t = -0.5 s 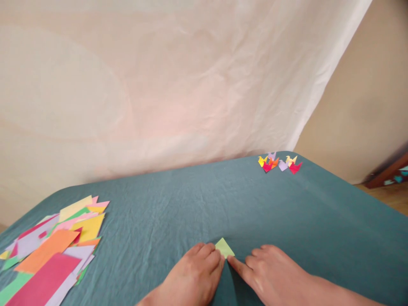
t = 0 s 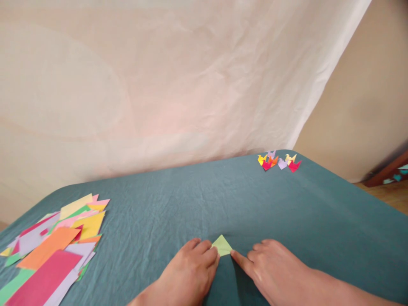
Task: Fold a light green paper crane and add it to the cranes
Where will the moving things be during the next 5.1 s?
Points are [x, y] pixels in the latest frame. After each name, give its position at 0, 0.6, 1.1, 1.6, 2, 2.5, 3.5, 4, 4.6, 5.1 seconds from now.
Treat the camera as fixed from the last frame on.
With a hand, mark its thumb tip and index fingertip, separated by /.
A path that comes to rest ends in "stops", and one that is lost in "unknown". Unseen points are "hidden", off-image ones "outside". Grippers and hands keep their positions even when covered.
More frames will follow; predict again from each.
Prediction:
light green folded paper: [221, 247] [222, 248] [223, 257] [221, 253] [220, 253] [222, 252] [225, 253] stops
right hand: [254, 270]/[234, 257] [229, 238]/[217, 238] [229, 252]/[223, 254] [228, 258]/[231, 262] [225, 257]/[228, 262] [226, 261]/[226, 258] [231, 257]/[234, 260] [233, 249]/[235, 256] stops

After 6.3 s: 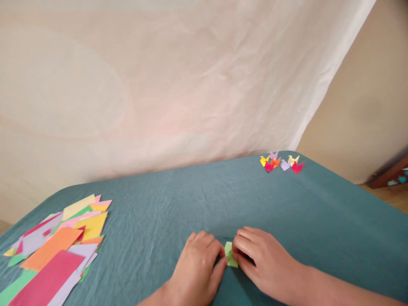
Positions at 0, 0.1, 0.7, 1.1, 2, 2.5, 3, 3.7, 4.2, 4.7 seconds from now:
left hand: [223, 259]/[223, 263] [222, 260]/[222, 266] [219, 261]/[219, 272] [219, 263]/[219, 273] [224, 262]/[223, 265] [223, 250]/[223, 259] [223, 251]/[223, 259] [225, 251]/[229, 253] stops
right hand: [237, 252]/[241, 261] [236, 254]/[239, 260] [235, 265]/[235, 268] [234, 264]/[233, 268] [236, 252]/[239, 260] [239, 250]/[239, 256] [239, 250]/[241, 256] [243, 260]/[242, 271] [239, 248]/[238, 253] [236, 247]/[238, 254]

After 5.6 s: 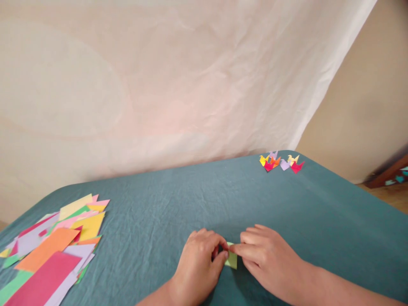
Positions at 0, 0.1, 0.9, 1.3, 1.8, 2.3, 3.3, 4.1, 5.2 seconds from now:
left hand: [225, 253]/[229, 254] [225, 253]/[229, 253] [226, 252]/[228, 253] [227, 255]/[228, 255] [225, 263]/[224, 264] [222, 255]/[222, 264] [224, 255]/[229, 257] [222, 253]/[234, 257] [221, 273]/[235, 255]
right hand: [240, 250]/[236, 259] [240, 250]/[238, 261] [239, 253]/[238, 259] [245, 248]/[236, 253] [239, 259]/[241, 271] [239, 258]/[241, 265] [244, 261]/[242, 266] [254, 276]/[235, 261] [254, 271]/[234, 255]

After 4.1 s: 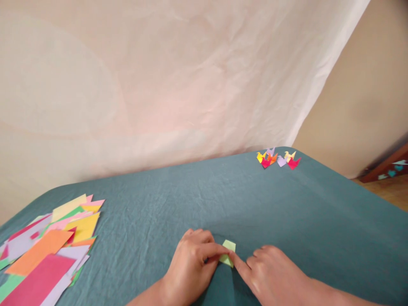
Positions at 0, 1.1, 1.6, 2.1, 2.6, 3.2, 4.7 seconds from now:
left hand: [218, 251]/[231, 255] [217, 271]/[231, 252] [224, 251]/[224, 255] [224, 257]/[225, 254] [215, 256]/[224, 254] [219, 255]/[225, 254] [215, 257]/[218, 261]
right hand: [251, 272]/[232, 258] [251, 268]/[231, 252] [246, 272]/[230, 255] [236, 268]/[235, 263] [237, 271]/[235, 267] [237, 273]/[230, 264] [229, 257]/[233, 264]

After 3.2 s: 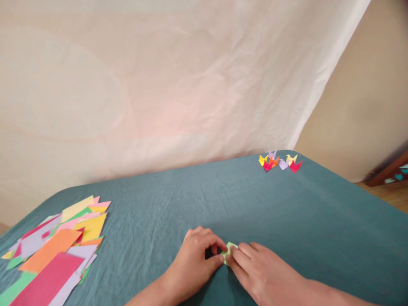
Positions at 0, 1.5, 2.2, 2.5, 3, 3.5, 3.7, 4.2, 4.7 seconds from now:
left hand: [222, 256]/[228, 254] [218, 257]/[221, 261] [218, 252]/[217, 261] [218, 252]/[217, 261] [223, 255]/[225, 262] [224, 252]/[224, 260] stops
right hand: [239, 274]/[233, 265] [232, 258]/[235, 264] [235, 253]/[237, 260] [236, 253]/[238, 259] [234, 252]/[237, 259] [237, 250]/[240, 258] stops

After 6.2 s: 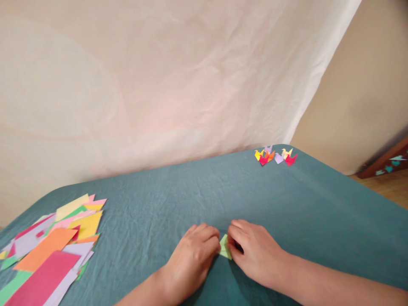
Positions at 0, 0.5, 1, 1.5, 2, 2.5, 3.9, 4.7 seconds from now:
light green folded paper: [225, 247] [227, 247] [228, 246] [228, 246] [227, 246] [226, 246] [226, 247] [214, 230]
left hand: [216, 247]/[221, 256] [222, 259]/[233, 265] [222, 260]/[235, 260] [221, 260]/[235, 260] [214, 260]/[232, 257] [207, 257]/[229, 258] [218, 251]/[227, 250] [210, 224]/[207, 241]
right hand: [233, 241]/[235, 248] [235, 241]/[234, 244] [239, 236]/[232, 245] [241, 258]/[237, 259] [239, 266]/[240, 268] [242, 265]/[230, 261] [236, 247]/[223, 244] [229, 233]/[218, 223]

